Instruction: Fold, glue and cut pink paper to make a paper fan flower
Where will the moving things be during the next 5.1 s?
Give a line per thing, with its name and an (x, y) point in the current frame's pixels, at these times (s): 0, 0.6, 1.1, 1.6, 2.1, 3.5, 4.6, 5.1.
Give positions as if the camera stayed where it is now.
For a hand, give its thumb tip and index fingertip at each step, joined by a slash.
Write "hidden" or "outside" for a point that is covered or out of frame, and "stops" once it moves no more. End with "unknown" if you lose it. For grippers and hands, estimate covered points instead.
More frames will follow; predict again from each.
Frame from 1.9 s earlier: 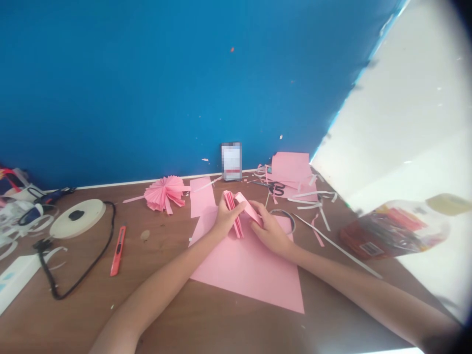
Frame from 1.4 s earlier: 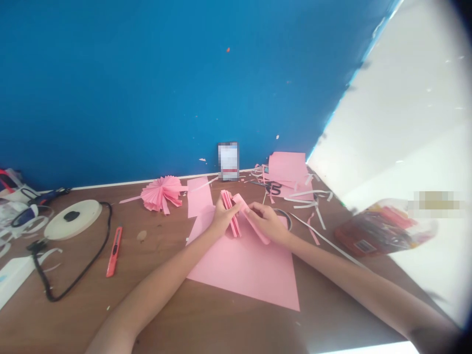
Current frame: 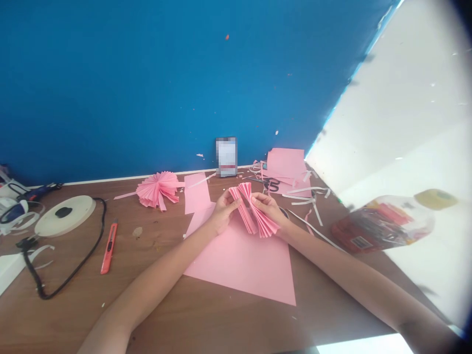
pink accordion-folded paper: (251, 209) (250, 211) (250, 213) (250, 213) (250, 213) (247, 204) (243, 205) (241, 203)
right hand: (253, 200)/(249, 201) (250, 202)/(247, 201) (249, 202)/(248, 202) (248, 202)/(249, 202) (248, 203)/(249, 204) (252, 198)/(249, 197) (250, 204)/(241, 193) (248, 206)/(239, 196)

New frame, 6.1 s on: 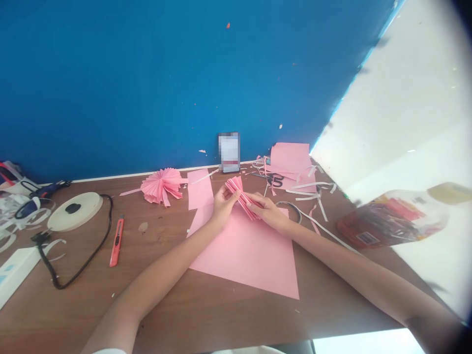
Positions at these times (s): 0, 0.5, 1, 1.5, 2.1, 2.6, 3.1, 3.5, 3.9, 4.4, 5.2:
pink accordion-folded paper: (243, 198) (241, 195) (240, 192) (237, 193) (238, 195) (237, 196) (246, 203) (241, 202) (242, 206) (243, 213) (239, 205)
left hand: (240, 192)/(236, 184) (241, 194)/(238, 185) (241, 193)/(238, 184) (243, 194)/(242, 190) (232, 187)/(232, 186) (231, 185)/(228, 190) (248, 203)/(245, 194) (236, 190)/(238, 199) (229, 185)/(234, 190) (234, 188)/(239, 193) (234, 188)/(233, 191)
right hand: (250, 203)/(241, 192) (249, 204)/(241, 191) (247, 213)/(242, 193) (253, 214)/(243, 196) (250, 207)/(244, 204) (251, 208)/(250, 216) (250, 208)/(253, 223) (247, 211)/(251, 222) (247, 213)/(252, 224) (244, 215)/(242, 219) (244, 217)/(237, 209)

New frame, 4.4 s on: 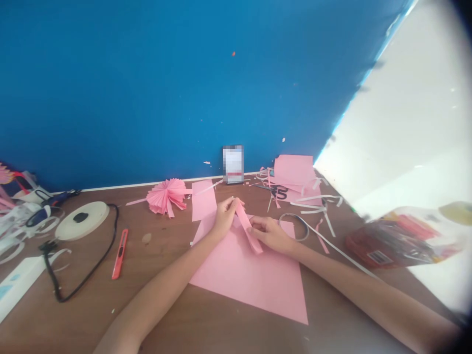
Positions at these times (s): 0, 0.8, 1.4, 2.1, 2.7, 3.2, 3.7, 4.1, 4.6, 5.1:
pink accordion-folded paper: (248, 226) (243, 217) (247, 208) (251, 208) (248, 207) (245, 211) (240, 210) (245, 216) stops
left hand: (238, 200)/(243, 205) (239, 200)/(237, 202) (251, 210)/(249, 201) (251, 208)/(252, 206) (248, 206)/(244, 202) (250, 208)/(251, 201) (244, 203)/(244, 202) (251, 211)/(252, 205) stops
right hand: (248, 229)/(246, 232) (248, 231)/(242, 221) (256, 222)/(249, 215) (255, 220)/(255, 207) (259, 216)/(259, 202) (253, 221)/(254, 208) (256, 218)/(253, 210) (255, 217)/(252, 212) (257, 218)/(252, 210) (260, 221)/(257, 215)

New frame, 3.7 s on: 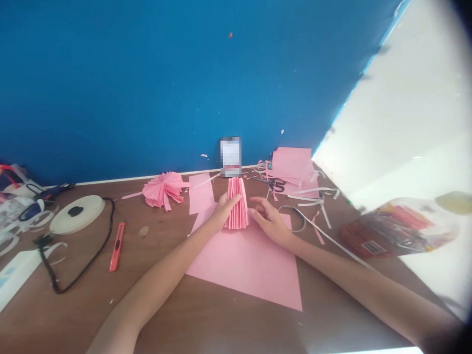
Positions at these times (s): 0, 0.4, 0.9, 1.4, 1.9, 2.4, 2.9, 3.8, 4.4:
pink accordion-folded paper: (237, 204) (242, 210) (242, 208) (244, 209) (245, 211) (246, 210) (247, 210) (238, 204) (237, 203)
left hand: (241, 196)/(242, 196) (249, 204)/(250, 198) (249, 204)/(250, 198) (250, 205)/(250, 198) (249, 203)/(251, 197) (255, 211)/(256, 204) (251, 210)/(253, 204) (244, 202)/(239, 198) (241, 201)/(239, 194)
right hand: (253, 211)/(251, 203) (252, 210)/(250, 205) (254, 211)/(249, 204) (257, 214)/(254, 208) (258, 212)/(255, 196) (262, 202)/(258, 211) (265, 202)/(262, 207) (252, 218)/(248, 216) (255, 214)/(250, 208)

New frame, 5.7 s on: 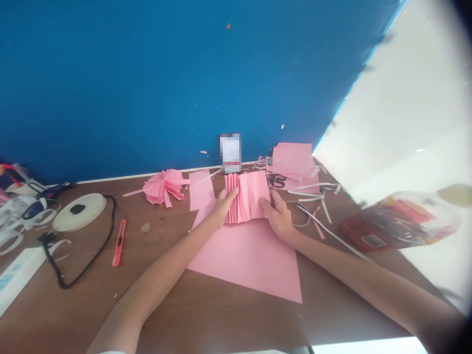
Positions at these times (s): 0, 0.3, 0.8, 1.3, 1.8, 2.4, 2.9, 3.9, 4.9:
left hand: (237, 189)/(239, 185) (237, 189)/(237, 183) (236, 188)/(236, 182) (239, 190)/(241, 184) (241, 190)/(242, 182) (250, 199)/(250, 193) (246, 194)/(248, 191) (239, 192)/(240, 197) (239, 191)/(240, 192)
right hand: (264, 199)/(262, 198) (266, 199)/(264, 197) (268, 197)/(265, 197) (264, 197)/(256, 195) (258, 201)/(252, 200) (255, 203)/(253, 202) (259, 200)/(259, 202) (261, 201)/(262, 205) (260, 203)/(261, 211)

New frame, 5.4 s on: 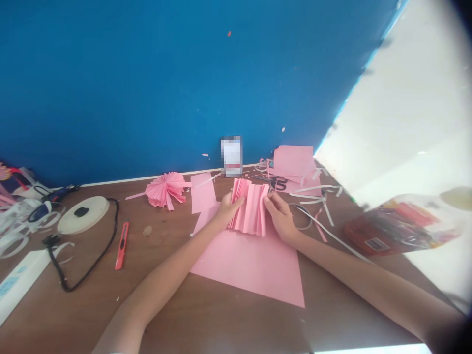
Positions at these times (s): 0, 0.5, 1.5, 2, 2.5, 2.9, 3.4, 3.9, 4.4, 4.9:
pink accordion-folded paper: (248, 207) (250, 211) (251, 221) (249, 220) (249, 221) (249, 222) (247, 222) (248, 214) (246, 215) (244, 215)
left hand: (246, 197)/(246, 193) (256, 206)/(256, 194) (253, 200)/(252, 204) (255, 199)/(252, 204) (254, 198)/(252, 202) (255, 202)/(247, 210) (253, 201)/(248, 207) (250, 199)/(253, 200) stops
right hand: (266, 199)/(264, 206) (260, 202)/(259, 200) (261, 203)/(260, 209) (257, 205)/(256, 206) (258, 205)/(257, 206) (258, 205)/(256, 208) (255, 208)/(256, 207) (258, 203)/(257, 201) stops

